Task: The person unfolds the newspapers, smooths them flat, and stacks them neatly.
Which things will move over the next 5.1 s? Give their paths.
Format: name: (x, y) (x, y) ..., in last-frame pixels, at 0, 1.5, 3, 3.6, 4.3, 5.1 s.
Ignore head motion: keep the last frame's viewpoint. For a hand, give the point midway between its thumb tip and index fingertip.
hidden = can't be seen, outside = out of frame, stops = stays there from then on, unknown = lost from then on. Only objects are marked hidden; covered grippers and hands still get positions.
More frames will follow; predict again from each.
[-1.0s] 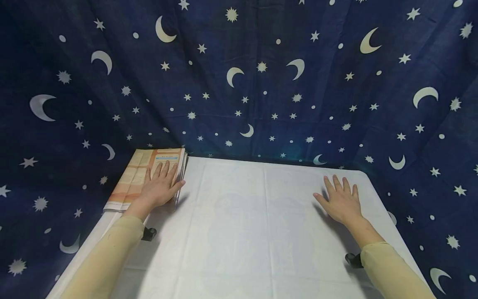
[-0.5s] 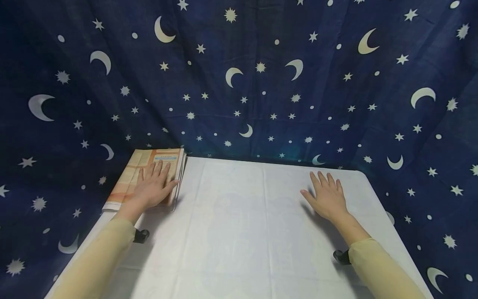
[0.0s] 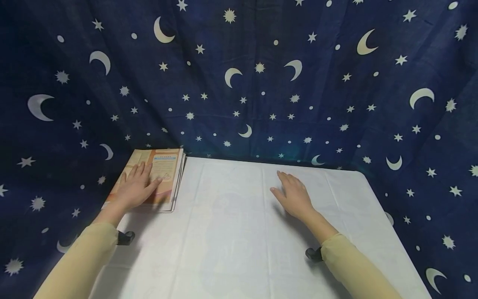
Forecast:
newspaper with orange back page: (149, 176) (149, 176) (161, 178) (175, 177) (211, 180) (258, 190)
left hand: (155, 171) (128, 179) (135, 190) (149, 187) (186, 188) (236, 199)
right hand: (277, 181) (189, 196) (188, 197) (196, 190) (236, 184) (284, 196)

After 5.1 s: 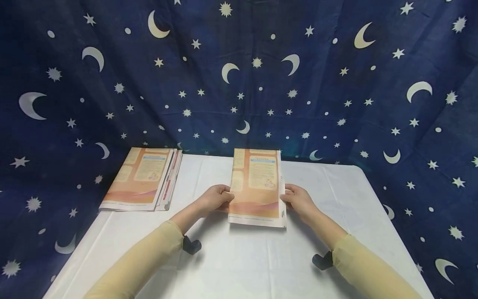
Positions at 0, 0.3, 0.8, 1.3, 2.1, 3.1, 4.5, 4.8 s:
newspaper with orange back page: (257, 186) (267, 189) (279, 196) (282, 199) (282, 199) (281, 198) (280, 197) (278, 193)
left hand: (235, 196) (245, 199) (257, 207) (260, 208) (257, 206) (261, 210) (262, 216) (266, 204)
right hand: (282, 192) (292, 194) (303, 202) (307, 203) (309, 203) (311, 205) (303, 200) (296, 190)

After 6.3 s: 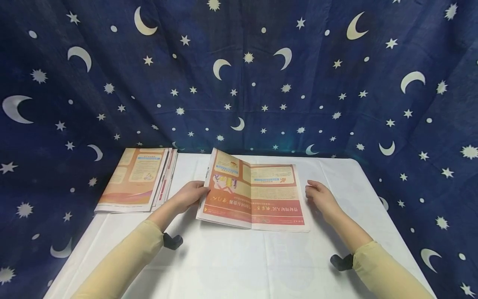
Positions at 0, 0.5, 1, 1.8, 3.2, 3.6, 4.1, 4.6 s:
left hand: (211, 189) (203, 195) (204, 196) (205, 190) (207, 180) (204, 170) (205, 160) (211, 160)
right hand: (310, 185) (310, 190) (309, 190) (309, 189) (299, 179) (298, 172) (302, 164) (301, 173)

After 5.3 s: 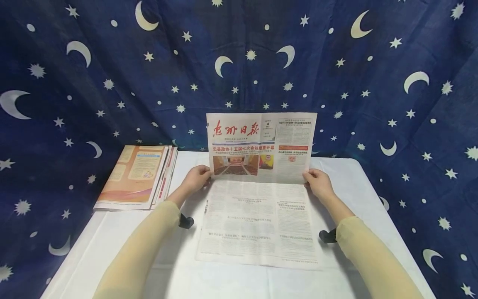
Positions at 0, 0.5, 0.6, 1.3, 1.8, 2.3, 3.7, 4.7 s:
newspaper with orange back page: (259, 188) (266, 194) (268, 195) (273, 208) (275, 212) (280, 214) stops
left hand: (213, 174) (218, 177) (219, 179) (224, 188) (226, 189) (230, 190) (254, 209) unknown
right hand: (307, 174) (313, 177) (314, 178) (320, 191) (323, 195) (329, 197) (334, 194) (333, 196)

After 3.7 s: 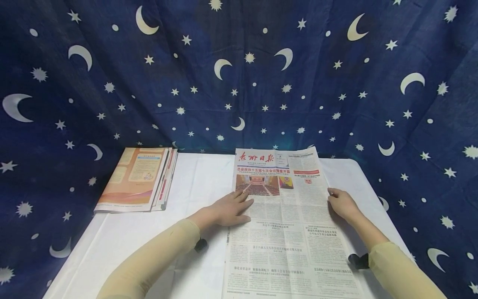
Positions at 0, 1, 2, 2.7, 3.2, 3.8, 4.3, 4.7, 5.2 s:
newspaper with orange back page: (284, 214) (284, 214) (285, 216) (282, 218) (277, 220) (276, 220) (277, 220) (280, 218) (282, 215)
right hand: (333, 194) (332, 196) (331, 200) (318, 201) (307, 199) (300, 199) (297, 203) (308, 202) (326, 205)

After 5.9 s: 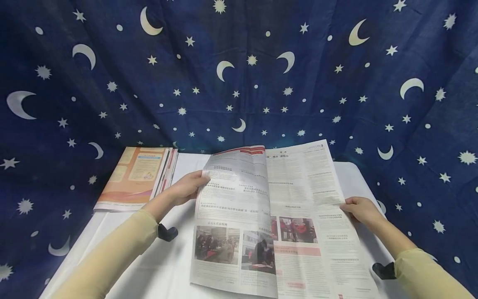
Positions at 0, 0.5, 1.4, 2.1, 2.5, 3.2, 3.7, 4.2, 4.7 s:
left hand: (213, 177) (191, 178) (174, 201) (173, 204) (175, 202) (175, 202) (175, 202) (173, 200) (164, 181)
right hand: (345, 208) (365, 210) (379, 216) (380, 219) (383, 219) stops

